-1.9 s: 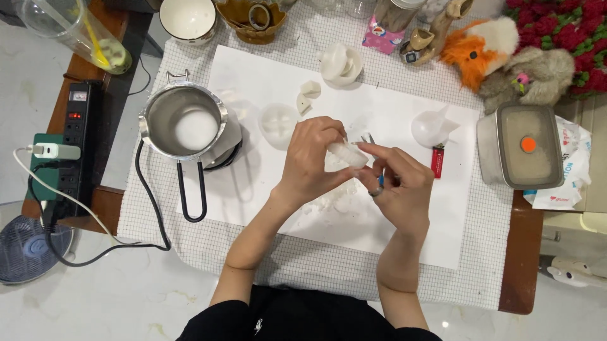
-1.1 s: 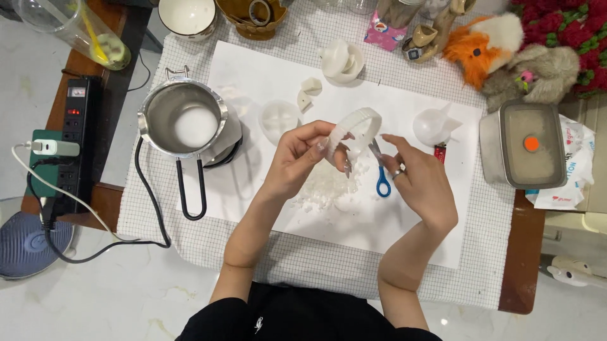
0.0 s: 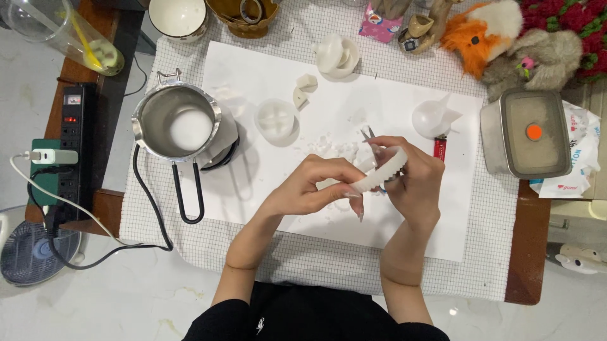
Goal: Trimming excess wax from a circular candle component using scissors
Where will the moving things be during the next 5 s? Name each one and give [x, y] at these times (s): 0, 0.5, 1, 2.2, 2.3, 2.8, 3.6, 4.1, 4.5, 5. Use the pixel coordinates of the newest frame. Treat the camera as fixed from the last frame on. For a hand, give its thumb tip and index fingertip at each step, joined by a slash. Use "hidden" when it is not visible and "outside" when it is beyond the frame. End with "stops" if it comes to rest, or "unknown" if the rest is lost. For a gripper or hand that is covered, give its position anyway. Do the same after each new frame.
white ribbed wax ring: [380, 170] [359, 133] [330, 123] [320, 119] [321, 121] [317, 119] [331, 125] [342, 157] [348, 142] [327, 150]
thin metal scraping tool: hidden hidden hidden [449, 169] [436, 158] [377, 181] [393, 176] [406, 161] [369, 182] [371, 155]
left hand: [359, 191]/[368, 196] [340, 160]/[363, 147] [315, 143]/[346, 121] [331, 148]/[341, 114] [342, 159]/[343, 115] [351, 164]/[339, 112] [351, 158]/[346, 129] [350, 174]/[342, 173] [312, 150]/[323, 94] [299, 132]/[338, 120]
right hand: [380, 146]/[374, 154] [365, 154]/[385, 127] [406, 159]/[397, 123] [453, 162]/[439, 156] [427, 153]/[423, 151] [380, 172]/[367, 164] [370, 161]/[377, 155] [397, 157]/[403, 139] [348, 173]/[355, 165] [369, 153]/[366, 146]

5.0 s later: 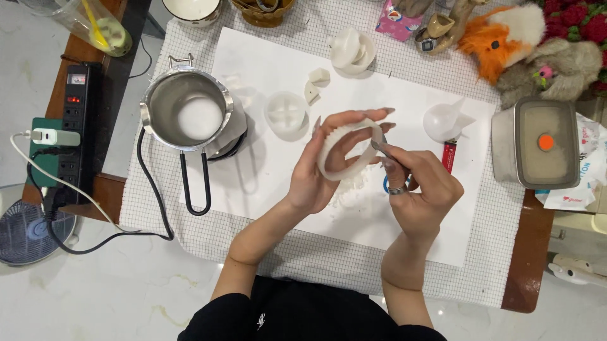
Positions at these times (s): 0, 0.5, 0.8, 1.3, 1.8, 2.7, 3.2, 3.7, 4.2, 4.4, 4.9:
white ribbed wax ring: [350, 150] [359, 164] [359, 168] [361, 172] [361, 175] [360, 177] [357, 179] [368, 170] [367, 174] [365, 177] [365, 179]
thin metal scraping tool: [392, 157] [386, 157] [378, 168] [377, 169] [374, 172] [371, 175] [376, 182] [389, 162] [375, 173] [373, 175] [374, 180]
left hand: [322, 129]/[363, 120] [341, 144]/[389, 130] [341, 147]/[389, 139] [345, 150]/[390, 149] [351, 151]/[395, 154] [353, 152]/[395, 161] [350, 150]/[397, 163] [347, 151]/[399, 141] [354, 149]/[398, 153] [362, 151]/[403, 161] [367, 154]/[405, 165]
right hand: [390, 156]/[386, 147] [384, 155]/[388, 153] [378, 163]/[384, 161] [379, 164]/[384, 166] [374, 167]/[379, 167] [375, 171]/[377, 173] [365, 175]/[367, 178] [388, 161]/[395, 159] [370, 167]/[377, 169] [379, 171]/[383, 173] [375, 173]/[379, 177]

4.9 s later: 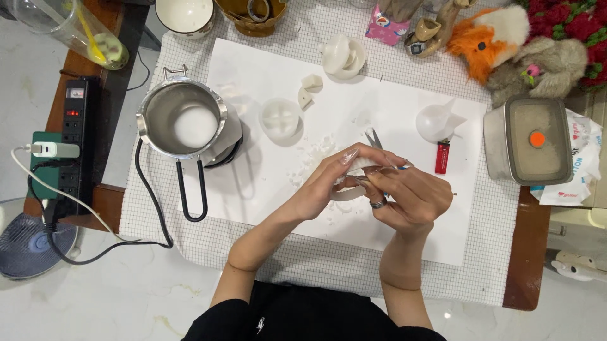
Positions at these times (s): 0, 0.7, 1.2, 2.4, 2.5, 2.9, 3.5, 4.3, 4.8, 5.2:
thin metal scraping tool: [365, 180] [377, 166] [371, 174] [379, 171] [380, 171] [373, 177] [377, 168] [359, 184] [367, 177] [359, 183]
left hand: [355, 154]/[394, 164] [336, 154]/[390, 138] [347, 157]/[392, 152] [349, 170]/[402, 145] [353, 166]/[403, 143] [350, 162]/[400, 158] [340, 156]/[391, 145] [344, 164]/[398, 161] [345, 160]/[396, 138] [344, 159]/[395, 144]
right hand: [366, 173]/[370, 176] [377, 163]/[384, 165] [373, 168]/[378, 168] [379, 170]/[387, 170] [376, 169]/[384, 170] [375, 173]/[380, 175] [376, 165]/[384, 164] [358, 180]/[364, 181] [362, 173]/[373, 174] [356, 182]/[363, 182]

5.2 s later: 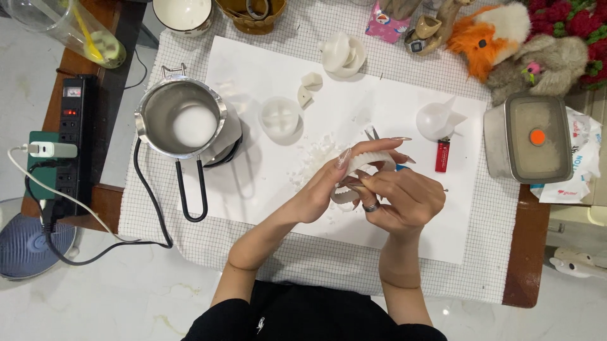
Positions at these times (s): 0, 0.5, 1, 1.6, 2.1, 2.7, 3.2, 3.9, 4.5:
white ribbed wax ring: [361, 176] [362, 177] [361, 181] [360, 181] [361, 177] [329, 132] [353, 137] [371, 163] [371, 176]
thin metal scraping tool: [361, 182] [366, 177] [366, 182] [364, 184] [370, 193] [396, 170] [392, 157] [393, 159] hidden
left hand: [346, 158]/[398, 142] [347, 159]/[397, 145] [351, 158]/[398, 148] [350, 159]/[399, 150] [349, 159]/[402, 149] [317, 129]/[339, 87] [375, 168]/[341, 87] [363, 191]/[367, 151] [368, 213]/[373, 198]
right hand: [358, 180]/[365, 180] [369, 174]/[376, 173] [365, 176]/[368, 176] [365, 176]/[367, 180] [357, 185]/[359, 188] [399, 167]/[399, 173] [395, 155]/[383, 146] [386, 165]/[392, 155] [387, 162]/[384, 158]

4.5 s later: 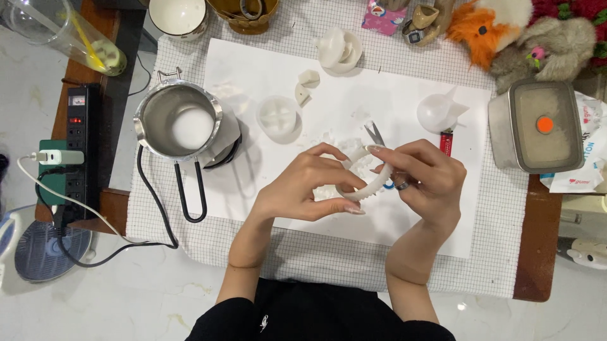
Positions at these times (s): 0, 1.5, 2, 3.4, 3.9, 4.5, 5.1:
white ribbed wax ring: [364, 172] [326, 138] [349, 163] [352, 169] [353, 171] [357, 170] [352, 174]
thin metal scraping tool: hidden [384, 151] [367, 155] hidden [369, 170] [367, 161] [366, 173]
left hand: [360, 210]/[366, 195] [301, 116]/[336, 94] [340, 136]/[381, 130] [349, 144]/[385, 146] [354, 142]/[391, 146] [355, 142]/[389, 144] [357, 146]/[390, 156]
right hand: [381, 157]/[377, 153] [389, 143]/[381, 137] [355, 152]/[358, 151] [359, 160]/[360, 166] [352, 167]/[354, 175] [366, 155]/[367, 164] [352, 170]/[357, 180]

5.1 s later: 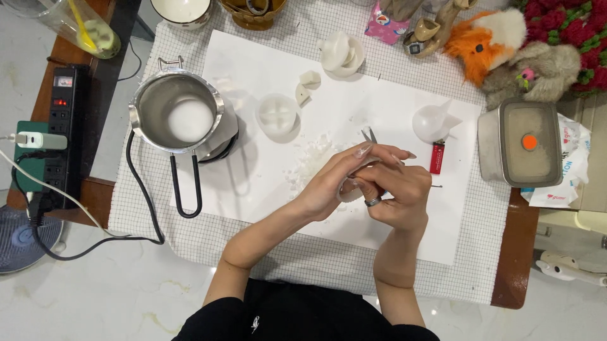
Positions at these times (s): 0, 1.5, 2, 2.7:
thin metal scraping tool: [369, 178] [363, 182] [360, 167] [361, 168]
left hand: [365, 151]/[395, 164] [352, 144]/[392, 140] [348, 149]/[384, 149] [353, 148]/[390, 155]
right hand: [356, 175]/[360, 185] [351, 179]/[353, 181] [364, 166]/[362, 165] [370, 166]/[367, 168]

